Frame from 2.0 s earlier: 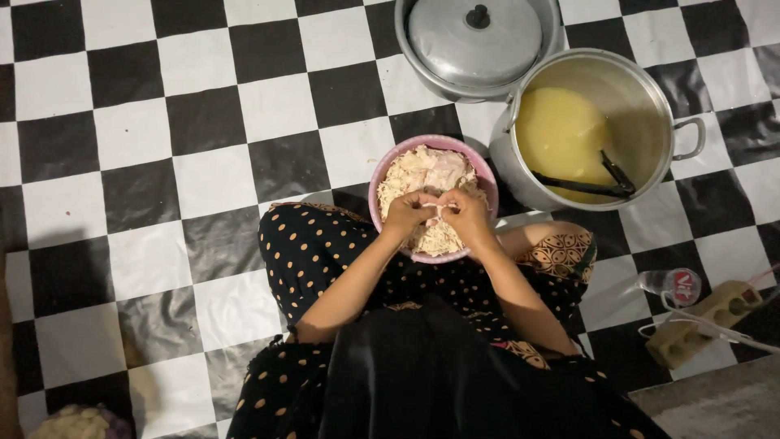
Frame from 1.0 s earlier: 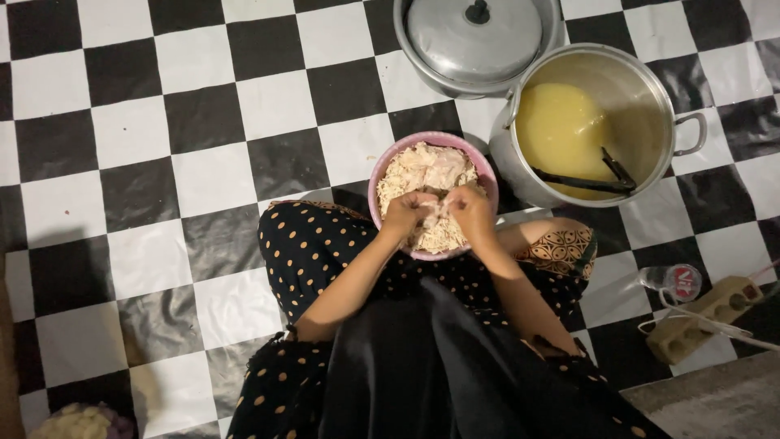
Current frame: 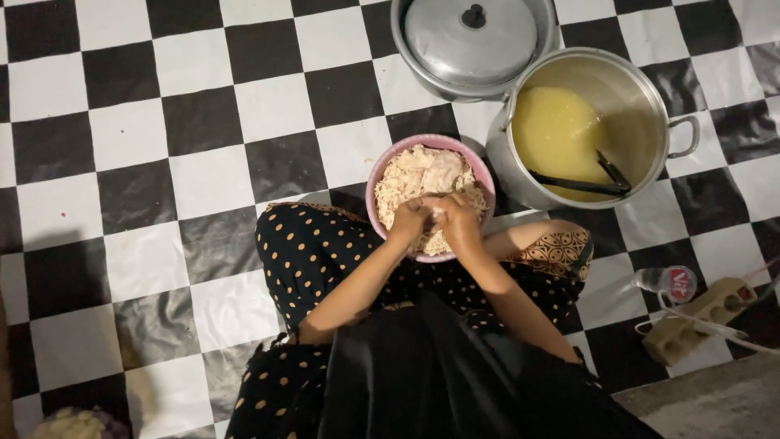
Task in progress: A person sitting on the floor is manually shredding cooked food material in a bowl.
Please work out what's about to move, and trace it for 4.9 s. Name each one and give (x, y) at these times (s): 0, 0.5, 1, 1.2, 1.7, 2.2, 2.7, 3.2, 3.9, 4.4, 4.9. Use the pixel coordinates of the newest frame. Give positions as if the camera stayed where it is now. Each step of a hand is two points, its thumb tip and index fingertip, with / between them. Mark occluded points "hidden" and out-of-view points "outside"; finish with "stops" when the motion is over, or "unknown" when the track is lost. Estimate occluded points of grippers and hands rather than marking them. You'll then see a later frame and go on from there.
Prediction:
piece of cooked chicken: (436, 212) (436, 220) (429, 214) (430, 223) (428, 190) (418, 183) (423, 178) (436, 187) (434, 209) stops
left hand: (429, 210)/(434, 206) (433, 220)/(433, 212) (433, 219)/(439, 215) (432, 226)/(432, 225) (418, 189)/(428, 173) (409, 189)/(413, 171) (414, 191)/(415, 180) (440, 192)/(435, 181) (436, 210)/(441, 202) (432, 220)/(435, 211) (431, 217)/(434, 209)
right hand: (434, 216)/(431, 206) (451, 210)/(449, 209) (462, 201)/(459, 198) (460, 210)/(453, 207) (435, 208)/(433, 192) (437, 204)/(432, 185) (431, 171)/(430, 161) (440, 190)/(440, 174) (432, 211)/(440, 207) (440, 218)/(439, 209) (454, 209)/(449, 204)

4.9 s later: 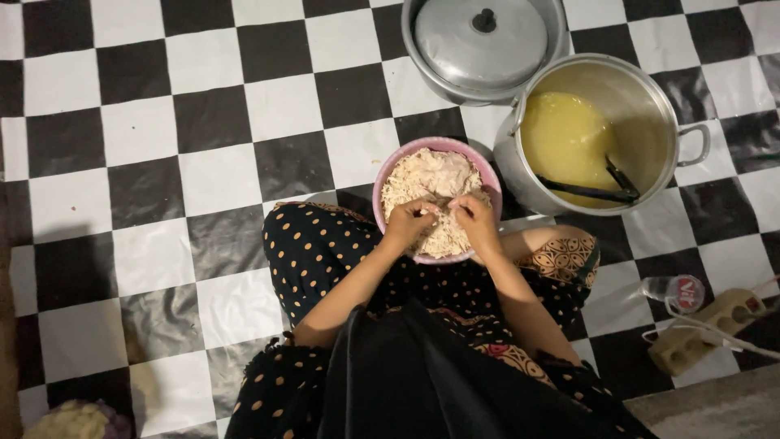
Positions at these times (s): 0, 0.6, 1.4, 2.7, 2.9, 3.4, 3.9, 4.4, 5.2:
piece of cooked chicken: (439, 212) (439, 211) (434, 211) (435, 209) (436, 211) (436, 221) (438, 220) (440, 219) (434, 192)
left hand: (433, 218)/(435, 211) (432, 216)/(432, 208) (433, 216)/(431, 197) (434, 216)/(430, 184) (439, 219)/(433, 201) (434, 229)/(434, 218) (439, 227)/(436, 217) (435, 227)/(432, 208) (425, 197)/(427, 189)
right hand: (456, 211)/(451, 206) (451, 212)/(445, 204) (439, 218)/(437, 206) (446, 217)/(441, 208) (443, 216)/(436, 204) (440, 221)/(437, 212) (441, 223)/(441, 210) (448, 226)/(444, 214) (446, 204)/(446, 186)

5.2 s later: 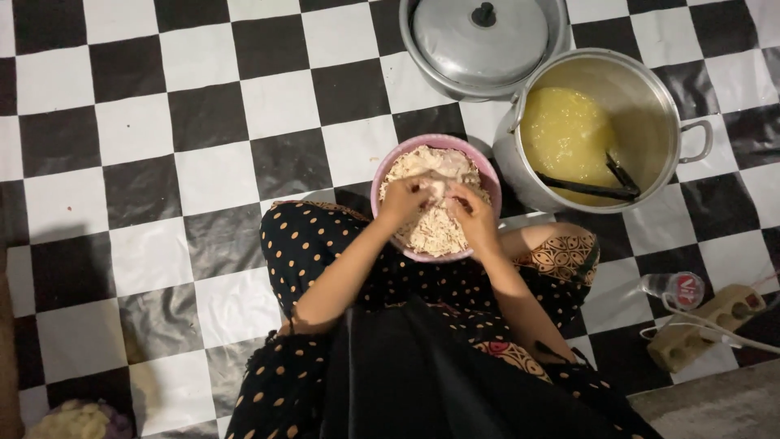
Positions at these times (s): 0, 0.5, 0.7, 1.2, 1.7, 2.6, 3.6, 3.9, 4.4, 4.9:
piece of cooked chicken: (438, 190) (439, 193) (435, 192) (443, 206) (445, 209) (436, 201) (445, 209) (448, 205) (447, 209) (448, 213)
left hand: (428, 195)/(430, 186) (425, 195)/(424, 188) (431, 197)/(432, 188) (438, 208)/(438, 199) (434, 210)/(436, 205) (433, 209)/(435, 170) (439, 208)/(440, 200) (443, 213)/(442, 199) (437, 210)/(434, 188) (447, 220)/(443, 210)
right hand: (449, 202)/(449, 184) (454, 194)/(449, 187) (441, 196)/(442, 186) (451, 210)/(448, 199) (460, 210)/(451, 200) (467, 201)/(459, 191) (465, 208)/(456, 199) (455, 209)/(451, 196) stops

